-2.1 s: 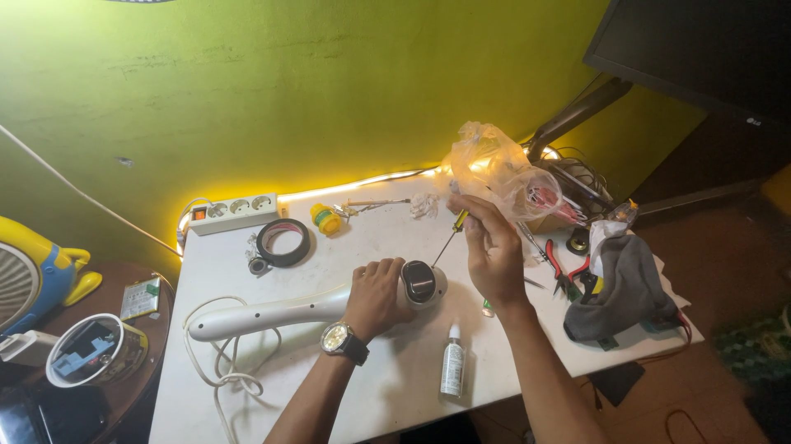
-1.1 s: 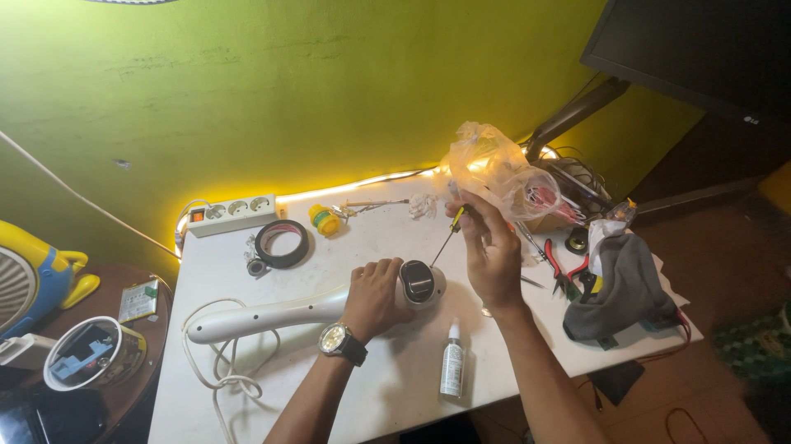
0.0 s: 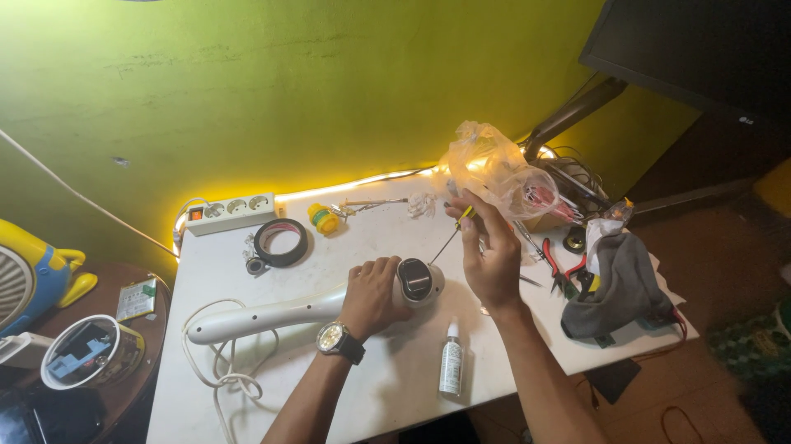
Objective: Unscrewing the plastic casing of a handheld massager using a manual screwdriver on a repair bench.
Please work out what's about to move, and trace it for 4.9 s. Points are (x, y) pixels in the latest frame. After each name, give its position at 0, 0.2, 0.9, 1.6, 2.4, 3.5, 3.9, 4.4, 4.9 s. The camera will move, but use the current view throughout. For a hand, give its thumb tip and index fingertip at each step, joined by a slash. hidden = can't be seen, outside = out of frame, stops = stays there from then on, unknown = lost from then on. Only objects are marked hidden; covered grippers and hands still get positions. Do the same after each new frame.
small yellow and black screwdriver: (455, 231) (471, 231) (471, 244) (458, 240) (461, 242) (454, 247) (456, 247) stops
right hand: (468, 217)/(463, 192) (488, 222)/(488, 196) (479, 233)/(488, 213) (457, 224)/(461, 200) (469, 228)/(466, 210) (459, 230)/(463, 210) (460, 224)/(463, 214) (475, 227)/(469, 213) (474, 229)/(478, 206)

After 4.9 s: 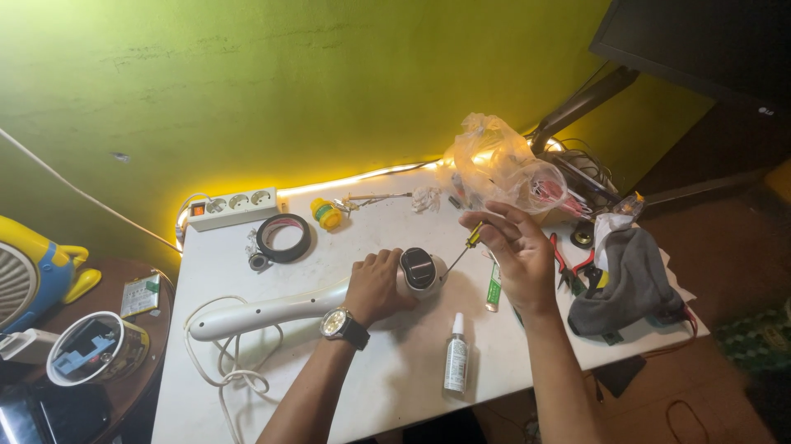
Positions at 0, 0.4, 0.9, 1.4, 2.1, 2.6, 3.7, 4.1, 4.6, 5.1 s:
right hand: (482, 227)/(486, 202) (477, 223)/(478, 211) (482, 220)/(469, 211) (474, 223)/(464, 211) (475, 221)/(461, 207) (466, 222)/(460, 204) (476, 218)/(470, 196) (481, 215)/(473, 198) (474, 222)/(470, 206) (482, 224)/(479, 197)

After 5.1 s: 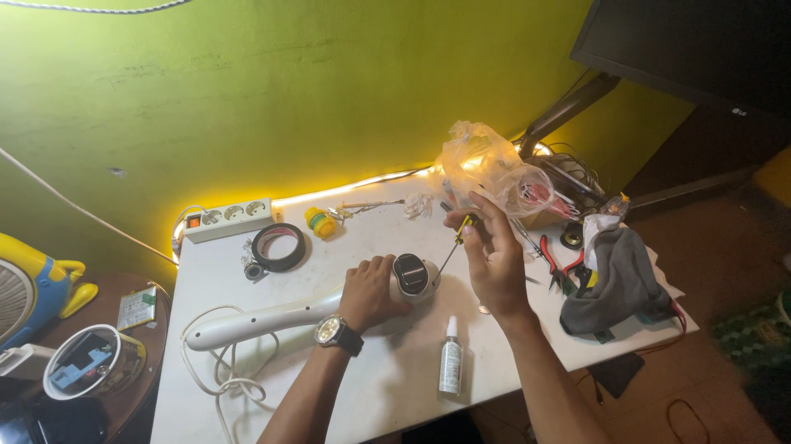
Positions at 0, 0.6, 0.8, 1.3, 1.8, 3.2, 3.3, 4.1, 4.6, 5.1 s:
small yellow and black screwdriver: (456, 242) (468, 237) (474, 239) (427, 249) (311, 290) (274, 301) (268, 304) (251, 305) (248, 307) (253, 304)
left hand: (417, 311)/(394, 264) (415, 310)/(392, 258) (416, 313)/(392, 257) (317, 351)/(299, 298) (287, 349)/(286, 317) stops
right hand: (468, 226)/(464, 201) (489, 222)/(486, 197) (498, 222)/(496, 195) (448, 235)/(448, 208) (324, 273)/(316, 249) (276, 284)/(262, 267) (268, 290)/(255, 271) (229, 296)/(222, 276) (226, 300)/(217, 286) (235, 291)/(226, 279)

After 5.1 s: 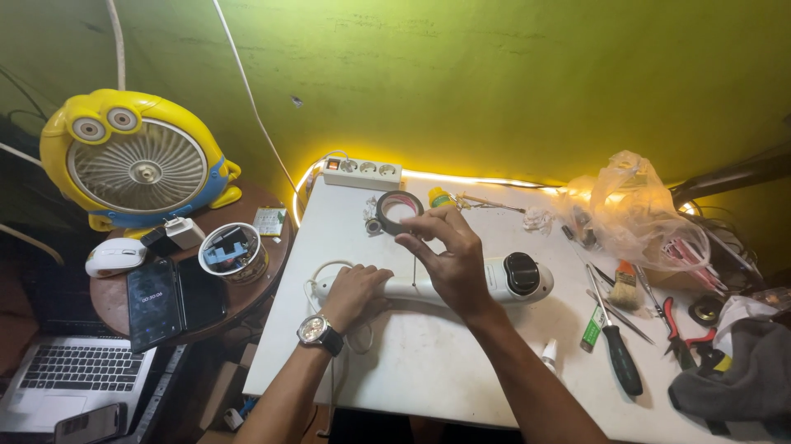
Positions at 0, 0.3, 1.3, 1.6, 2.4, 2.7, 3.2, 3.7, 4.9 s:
right hand: (402, 238)/(401, 224) (409, 240)/(402, 230) (418, 237)/(402, 221) (417, 234)/(415, 208) (403, 240)/(406, 222) (414, 231)/(404, 214) (408, 234)/(402, 210) (407, 231)/(401, 209) (406, 229)/(392, 215)

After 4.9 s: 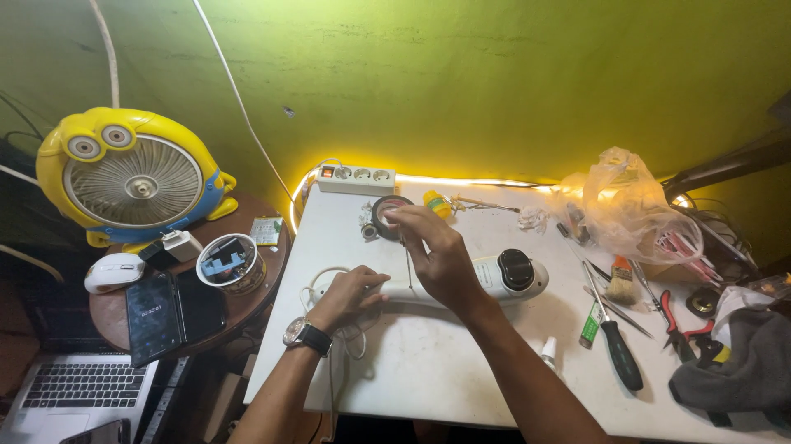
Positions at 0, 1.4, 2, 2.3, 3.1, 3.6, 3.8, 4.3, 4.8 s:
small yellow and black screwdriver: (408, 255) (408, 254) (413, 250) (426, 246) (386, 257) (380, 263) (372, 264) (349, 269) (347, 267)
left hand: (384, 295)/(388, 277) (384, 295)/(388, 277) (392, 295)/(393, 274) (390, 297)/(393, 275) (380, 305)/(373, 280) (383, 313)/(367, 289) (386, 313)/(366, 289) (365, 313)/(361, 283) (365, 312)/(362, 284)
right hand: (398, 231)/(383, 218) (404, 232)/(392, 206) (410, 229)/(398, 209) (437, 221)/(423, 199) (394, 242)/(396, 210) (385, 248)/(383, 218) (374, 255)/(369, 226) (340, 258)/(336, 237) (336, 249)/(330, 235)

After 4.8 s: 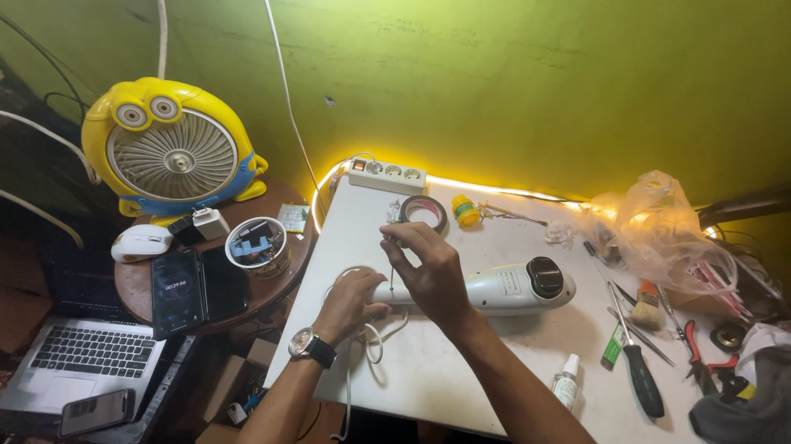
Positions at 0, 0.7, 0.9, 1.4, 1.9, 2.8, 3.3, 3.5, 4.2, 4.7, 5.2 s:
right hand: (382, 244)/(378, 229) (375, 251)/(375, 239) (373, 252)/(356, 234) (383, 243)/(379, 223) (397, 234)/(385, 223) (384, 206)/(366, 236) (380, 237)/(392, 221) (386, 236)/(379, 220) (382, 241)/(372, 235) (392, 235)/(381, 226) (391, 232)/(387, 220)

